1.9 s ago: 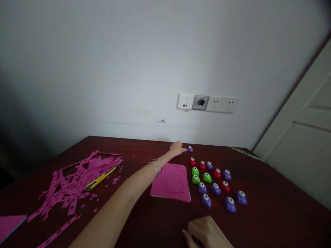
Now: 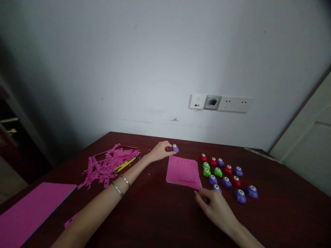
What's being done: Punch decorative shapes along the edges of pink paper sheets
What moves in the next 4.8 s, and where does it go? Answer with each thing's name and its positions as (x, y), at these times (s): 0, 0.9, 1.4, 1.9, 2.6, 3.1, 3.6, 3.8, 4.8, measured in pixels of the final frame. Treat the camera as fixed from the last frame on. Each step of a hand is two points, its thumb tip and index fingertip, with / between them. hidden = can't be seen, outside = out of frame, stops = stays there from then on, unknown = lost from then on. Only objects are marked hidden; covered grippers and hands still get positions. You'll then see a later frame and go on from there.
small purple craft punch: (175, 149) (180, 168) (185, 173) (196, 179) (194, 182) (197, 180) stops
small pink paper sheet with punched edges: (186, 172) (186, 172) (186, 172) (185, 170) (186, 170) (184, 166) stops
left hand: (175, 152)/(174, 149) (177, 174)/(180, 171) (180, 179)/(182, 173) (179, 164)/(177, 161) (179, 167)/(179, 161) (177, 161)/(175, 164) stops
right hand: (194, 195)/(202, 209) (181, 170)/(189, 179) (183, 173)/(188, 179) (195, 180)/(198, 186) (194, 185)/(197, 190) (196, 181)/(199, 188) (195, 181)/(200, 188) stops

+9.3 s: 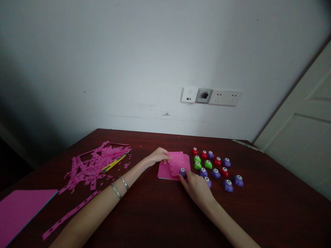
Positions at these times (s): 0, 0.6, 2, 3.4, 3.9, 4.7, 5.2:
left hand: (172, 159)/(169, 161) (170, 159)/(168, 162) (172, 159)/(169, 152) (185, 172)/(179, 167) (188, 173)/(183, 172) (172, 163)/(169, 163) (172, 171)/(172, 168)

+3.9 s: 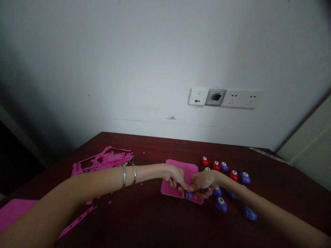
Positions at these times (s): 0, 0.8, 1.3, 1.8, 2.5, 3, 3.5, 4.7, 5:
small purple craft punch: (189, 195) (190, 201) (190, 199) (192, 204) (231, 160) hidden hidden (234, 168) (234, 168)
small pink paper sheet with punched edges: (187, 175) (186, 183) stops
left hand: (198, 192)/(192, 191) (178, 176)/(174, 176) (178, 186)/(178, 182) (180, 187)/(178, 182) (180, 189)/(179, 182) (179, 189)/(179, 182) (179, 174)/(174, 168) (180, 176)/(177, 169) (180, 172)/(178, 170)

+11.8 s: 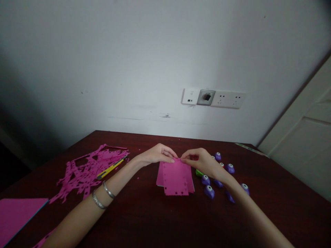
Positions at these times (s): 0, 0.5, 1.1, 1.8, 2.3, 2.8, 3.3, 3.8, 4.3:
small pink paper sheet with punched edges: (175, 176) (173, 177) (173, 175) (173, 176) (176, 180) (176, 177) (178, 171) (179, 175) (181, 181)
right hand: (183, 160)/(180, 162) (183, 162)/(181, 163) (178, 165)/(176, 168) (177, 167)/(176, 163) (179, 165)/(177, 160) (180, 166)/(178, 160) (181, 160)/(181, 161) (182, 161)/(180, 162) (181, 164)/(178, 164)

